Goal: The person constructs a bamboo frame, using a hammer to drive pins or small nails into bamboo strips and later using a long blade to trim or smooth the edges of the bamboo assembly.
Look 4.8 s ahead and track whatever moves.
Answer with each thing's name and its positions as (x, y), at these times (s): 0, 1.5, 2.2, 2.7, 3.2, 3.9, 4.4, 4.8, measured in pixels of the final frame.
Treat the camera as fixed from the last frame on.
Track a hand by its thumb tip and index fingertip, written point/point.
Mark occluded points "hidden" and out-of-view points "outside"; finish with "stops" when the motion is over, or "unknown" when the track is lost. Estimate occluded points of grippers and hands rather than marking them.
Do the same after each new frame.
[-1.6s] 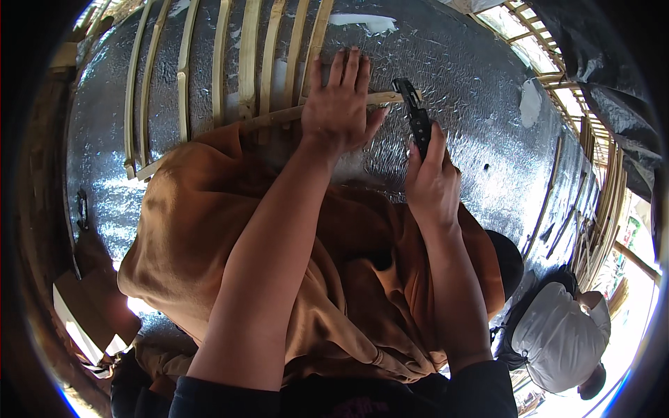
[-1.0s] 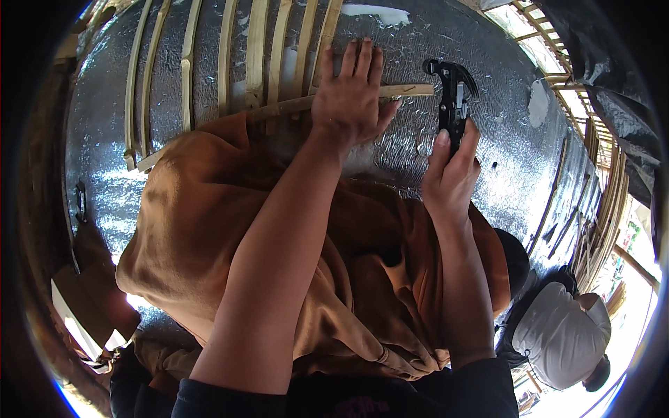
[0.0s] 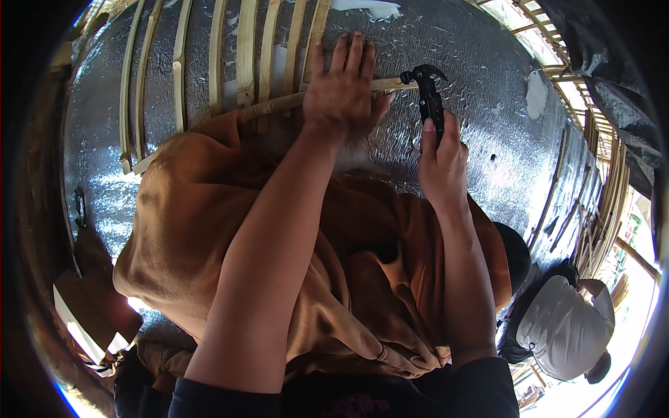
black multi-tool claw hammer: (430, 97) (434, 95) (434, 101) (430, 102) (428, 99) (406, 112) (423, 111) (425, 108)
right hand: (428, 124)/(438, 111) (425, 130)/(446, 107) (420, 135)/(442, 113) (421, 135)/(441, 110) (427, 131)/(446, 110) (416, 139)/(425, 107) (424, 138)/(438, 108) (427, 137)/(441, 107)

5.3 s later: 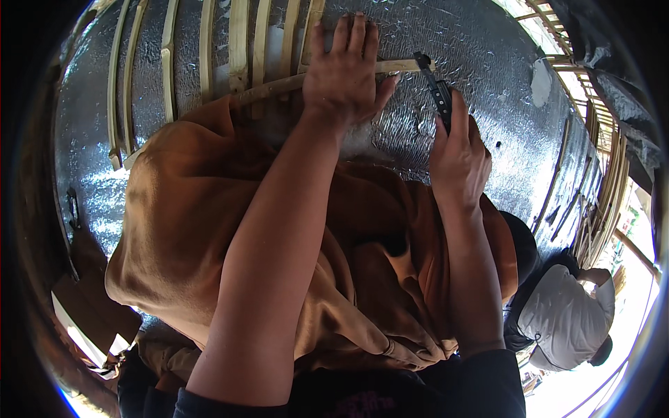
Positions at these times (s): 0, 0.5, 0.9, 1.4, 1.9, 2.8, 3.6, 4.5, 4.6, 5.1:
black multi-tool claw hammer: (437, 90) (432, 88) (449, 74) (474, 92) (467, 86) (459, 53) (435, 51) (442, 44) (436, 42) (446, 39)
left hand: (394, 72)/(374, 22) (392, 73)/(375, 23) (390, 71)/(371, 22) (388, 74)/(368, 25) (399, 101)/(383, 50) (405, 78)/(377, 23) (410, 81)/(370, 25) stops
right hand: (436, 121)/(454, 90) (436, 120)/(455, 88) (442, 104)/(457, 83) (472, 98)/(466, 94) (468, 93)/(462, 89) (460, 76)/(464, 66) (445, 74)/(452, 49) (449, 64)/(449, 52) (446, 63)/(447, 52) (453, 59)/(453, 49)

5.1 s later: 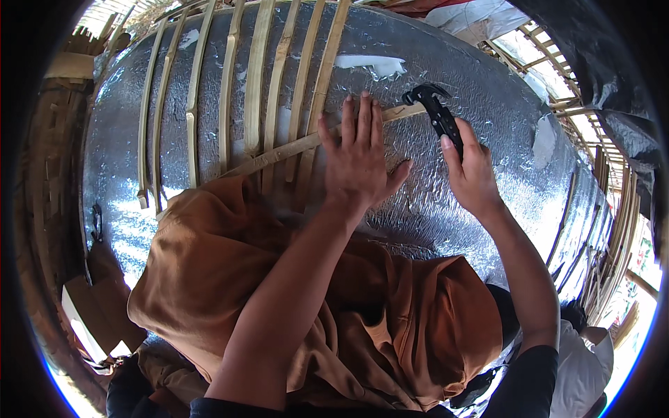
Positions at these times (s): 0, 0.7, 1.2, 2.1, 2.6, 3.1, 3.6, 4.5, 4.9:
black multi-tool claw hammer: (441, 116) (451, 108) (498, 127) (472, 148) (487, 172) (493, 177) (488, 177) (482, 178) (482, 179)
left hand: (409, 159)/(374, 102) (408, 159)/(375, 103) (399, 172)/(377, 120) (379, 151)/(383, 137) (383, 151)/(387, 143) (389, 140)/(391, 134) (387, 138)/(388, 133) (391, 139)/(395, 136) (391, 139)/(393, 136)
right hand: (446, 138)/(449, 126) (450, 128)/(453, 123) (496, 141)/(487, 148) (472, 153)/(461, 157) (492, 175)/(484, 173) (499, 181)/(492, 178) (491, 179)/(487, 179) (487, 178)/(480, 182) (485, 178)/(479, 182)

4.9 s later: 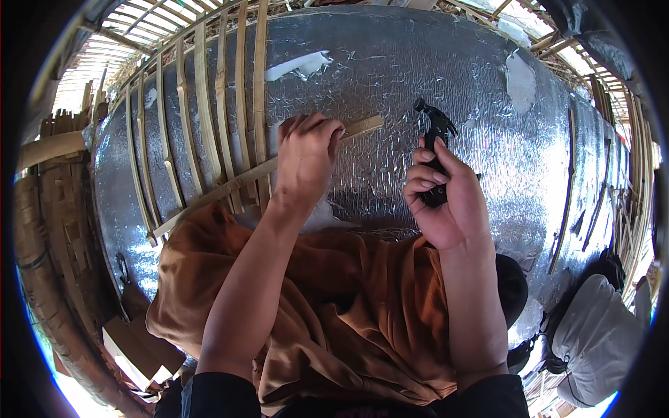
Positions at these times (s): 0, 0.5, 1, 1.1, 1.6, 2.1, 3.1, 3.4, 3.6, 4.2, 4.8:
black multi-tool claw hammer: (435, 142) (434, 142) (434, 142) (433, 142) (432, 144) (429, 145) (395, 149) (386, 160) (390, 154) stops
right hand: (440, 141)/(431, 147) (439, 142)/(431, 148) (438, 142)/(431, 148) (438, 142)/(431, 148) (436, 142)/(430, 149) (434, 144)/(428, 151) (400, 179)/(409, 147) (396, 185)/(404, 153) stops

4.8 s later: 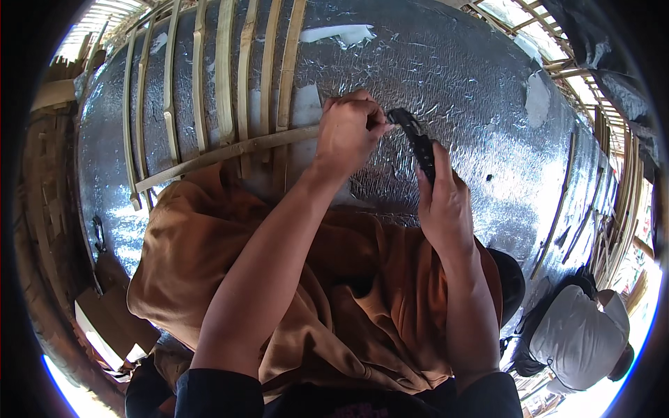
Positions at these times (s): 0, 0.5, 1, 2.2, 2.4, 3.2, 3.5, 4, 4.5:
black multi-tool claw hammer: (417, 140) (417, 143) (421, 138) (436, 134) (440, 131) (464, 122) (480, 113) (475, 265) (440, 267)
left hand: (385, 126)/(376, 121) (386, 126)/(378, 119) (387, 125)/(377, 120) (389, 125)/(380, 118) (388, 125)/(379, 119) (390, 123)/(382, 117) (398, 127)/(388, 99) (213, 219)/(168, 176) (149, 277)/(140, 271)
right hand: (425, 173)/(437, 142) (423, 172)/(436, 139) (424, 172)/(437, 143) (429, 168)/(444, 137) (428, 168)/(445, 136) (451, 152)/(468, 126) (469, 144)/(478, 132) (459, 283)/(492, 279) (468, 283)/(474, 279)

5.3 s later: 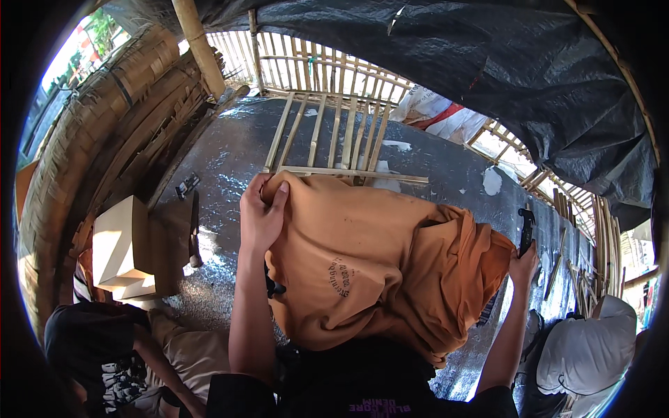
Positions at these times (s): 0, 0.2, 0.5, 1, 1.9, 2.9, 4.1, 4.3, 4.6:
black multi-tool claw hammer: (526, 232) (525, 240) (516, 248) (528, 225) (474, 209) (501, 181) (488, 217) (516, 222) (508, 234)
orange-brown sweatshirt: (371, 263) (368, 265) (366, 266) (374, 279) (370, 264) (365, 247) (369, 243) (374, 245) (375, 255)
left hand: (283, 184)/(278, 183) (260, 199)/(257, 197) (256, 202)/(253, 199) (319, 171)/(309, 151) (287, 190)/(273, 196) (264, 176)/(257, 181) (284, 155)/(276, 156) (274, 157)/(269, 158) (272, 165)/(269, 166)
right hand: (516, 250)/(533, 237) (513, 257)/(528, 244) (505, 265)/(517, 256) (519, 241)/(526, 238) (474, 216)/(482, 220) (497, 190)/(503, 199) (490, 227)/(500, 228) (509, 225)/(515, 231) (500, 237)/(501, 243)

